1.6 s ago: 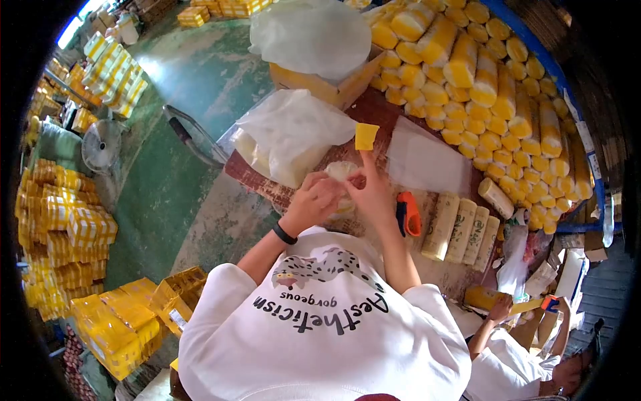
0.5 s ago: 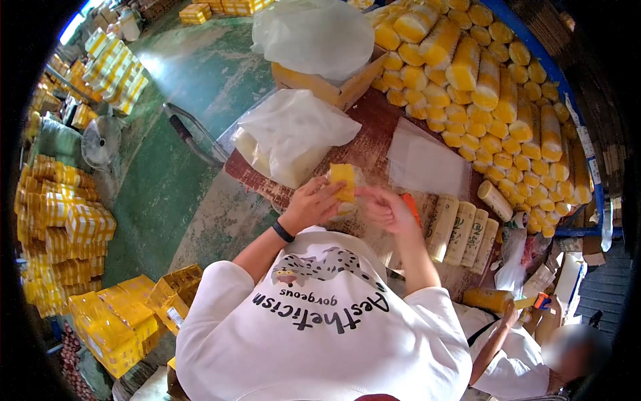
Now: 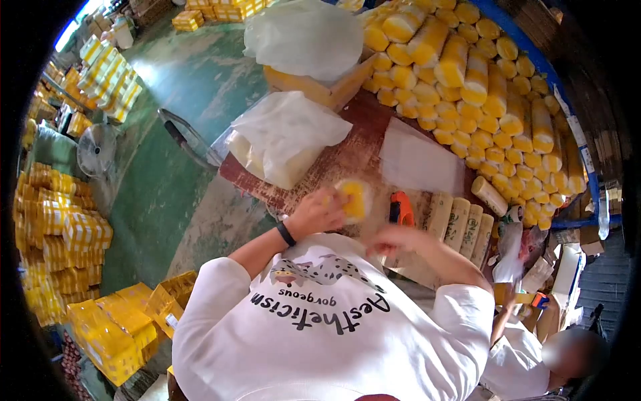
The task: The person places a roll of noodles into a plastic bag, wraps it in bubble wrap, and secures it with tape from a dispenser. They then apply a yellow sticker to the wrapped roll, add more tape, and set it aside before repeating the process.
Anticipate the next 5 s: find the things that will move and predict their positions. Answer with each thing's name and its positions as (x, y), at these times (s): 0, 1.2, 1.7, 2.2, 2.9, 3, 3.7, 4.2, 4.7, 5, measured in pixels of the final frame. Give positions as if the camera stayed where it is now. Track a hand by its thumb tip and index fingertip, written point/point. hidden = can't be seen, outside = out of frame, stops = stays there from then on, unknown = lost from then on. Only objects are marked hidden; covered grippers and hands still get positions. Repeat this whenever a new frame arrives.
bubble-wrapped noodle roll with yellow tape: (352, 202) (335, 184) (334, 188) (329, 184) (360, 172) (366, 167) (366, 172) (362, 184) (369, 183) (370, 176)
orange and blue tape dispenser: (401, 210) (401, 210) (401, 210) (401, 210) (405, 208) (408, 211) (421, 212) (421, 212) (421, 212) (404, 211)
small yellow sticker: (353, 199) (332, 174) (334, 183) (327, 180) hidden hidden hidden hidden hidden hidden
left hand: (339, 215)/(337, 213) (329, 202)/(336, 192) (327, 216)/(337, 218) (329, 201)/(333, 159) (366, 175)/(364, 147) (357, 198)/(364, 175) (347, 179)/(349, 177) (354, 171)/(353, 162) (372, 198)/(368, 170) (372, 193)/(365, 162)
right hand: (369, 245)/(378, 257) (368, 183)/(364, 179) (362, 193)/(367, 173) (367, 206)/(376, 186) (401, 221)/(413, 215) (392, 222)/(404, 213) (376, 205)/(373, 206) (388, 189)/(389, 182) (381, 188)/(386, 171) (401, 217)/(410, 208)

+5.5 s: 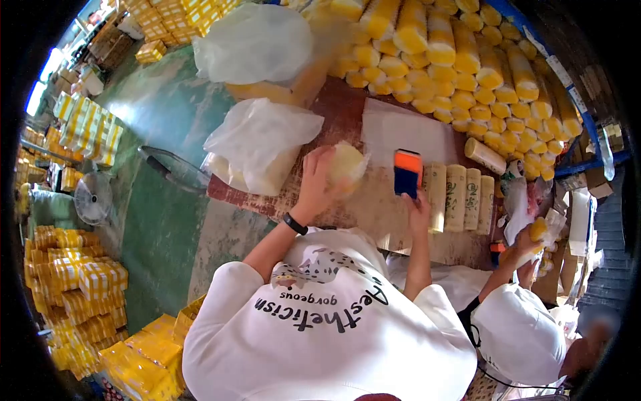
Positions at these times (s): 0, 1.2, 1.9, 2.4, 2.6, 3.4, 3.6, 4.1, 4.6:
bubble-wrapped noodle roll with yellow tape: (347, 166) (339, 167) (339, 167) (339, 167) (339, 167) (349, 177) (348, 170) (337, 179) (330, 181)
orange and blue tape dispenser: (407, 173) (397, 192) (388, 232) (405, 179) (409, 183) (402, 155) (402, 157) (400, 168) (393, 196)
left hand: (345, 179)/(335, 151) (355, 222)/(356, 212) (264, 129)/(262, 126) (308, 120)/(307, 123) (313, 138)/(316, 140) (361, 183)/(349, 168) (368, 173)/(363, 161) (349, 161)/(331, 137) (338, 166)/(340, 152)
right hand: (403, 196)/(408, 187) (388, 206)/(400, 191) (397, 257)/(411, 239) (428, 174)/(420, 178) (432, 177)/(423, 180) (435, 141)/(429, 147) (439, 145)/(429, 147) (440, 155)/(428, 159) (416, 199)/(413, 193)

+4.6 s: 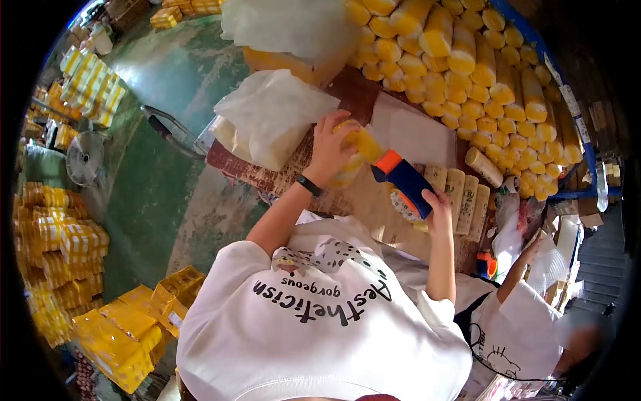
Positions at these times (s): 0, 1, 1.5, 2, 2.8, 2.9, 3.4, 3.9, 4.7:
bubble-wrapped noodle roll with yellow tape: (348, 156) (348, 153) (333, 143) (347, 155) (311, 153) (306, 153) (299, 175) (263, 190) (290, 178)
orange and blue tape dispenser: (403, 183) (367, 174) (354, 165) (358, 184) (315, 170) (305, 171) (279, 193) (273, 185) (347, 149)
left hand: (352, 146)/(357, 132) (364, 132)/(361, 123) (352, 128)/(345, 110) (362, 143)/(353, 127) (291, 144)/(279, 135) (281, 146)/(270, 140) (259, 182)/(259, 186) (255, 190)/(255, 190) (268, 182)/(261, 186)
right hand: (424, 190)/(420, 185) (375, 180)/(372, 186) (357, 173)/(355, 177) (357, 191)/(356, 192) (320, 181)/(322, 173) (310, 180)/(319, 172) (280, 200)/(288, 186) (272, 188)/(284, 173) (353, 150)/(358, 143)

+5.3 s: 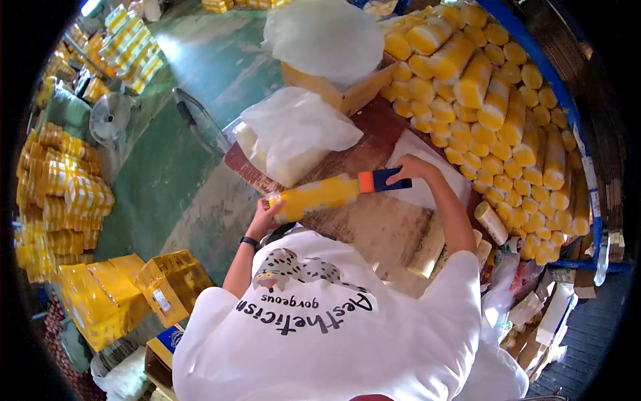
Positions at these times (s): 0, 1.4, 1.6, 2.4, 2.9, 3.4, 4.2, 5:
bubble-wrapped noodle roll with yellow tape: (312, 197) (300, 202) (299, 203) (298, 202) (289, 193) (282, 198) (272, 203) (290, 203)
orange and blue tape dispenser: (385, 180) (369, 219) (385, 223) (345, 206) (339, 184) (321, 195) (368, 203) (354, 200)
left hand: (280, 201)/(272, 199) (336, 218)/(346, 195) (332, 218)/(342, 194) (293, 224)/(303, 177) (299, 209)/(293, 172) (291, 214)/(283, 174) (253, 216)/(240, 187) (298, 201)/(307, 184)
right hand: (388, 184)/(404, 178) (370, 224)/(375, 215) (386, 226)/(391, 218) (344, 213)/(360, 201) (336, 190)/(359, 169) (322, 199)/(334, 190) (364, 206)/(376, 197) (341, 199)/(344, 199)

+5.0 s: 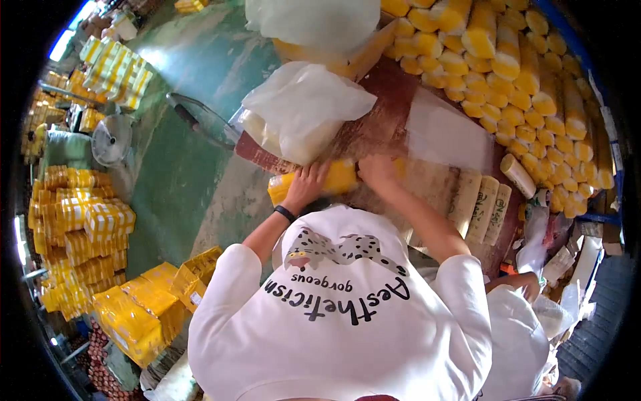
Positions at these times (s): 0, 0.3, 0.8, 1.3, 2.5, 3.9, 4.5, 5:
bubble-wrapped noodle roll with yellow tape: (312, 182) (316, 184) (310, 188) (306, 189) (306, 191) (323, 182) (346, 183) (355, 191)
orange and blue tape dispenser: (379, 168) (379, 164) (427, 170) stops
left hand: (320, 179)/(326, 160) (318, 185)/(323, 162) (313, 185)/(311, 165) (313, 186)/(307, 168) (273, 175)/(282, 175) (307, 184)/(307, 170) (357, 193)/(342, 164) (357, 197)/(345, 167)
right hand: (365, 170)/(368, 170) (368, 166)/(376, 163) (346, 181)/(341, 163) (325, 197)/(320, 167) (328, 199)/(322, 168) (339, 204)/(346, 161) (367, 169)/(370, 165) (380, 166)/(381, 166)

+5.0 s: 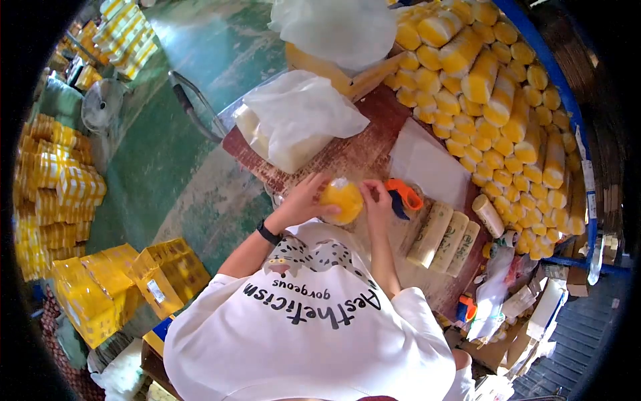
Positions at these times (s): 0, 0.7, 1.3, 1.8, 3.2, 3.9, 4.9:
bubble-wrapped noodle roll with yellow tape: (340, 202) (346, 207) (373, 231) (550, 156) (469, 26) stops
white plastic bag of noodle rolls: (298, 118) (298, 118) (298, 118) (298, 118) (298, 118) (294, 118) (308, 137)
left hand: (338, 210)/(331, 180) (343, 218)/(339, 184) (362, 242)/(376, 209) (338, 206)/(343, 192) (293, 185)/(291, 170) (281, 125)/(293, 111) (346, 239)/(352, 235)
right hand: (363, 185)/(363, 186) (359, 184)/(361, 183) (381, 225)/(373, 212) (546, 175)/(563, 164) (456, 52)/(469, 24) (320, 163)/(320, 150) (321, 162)/(321, 158)

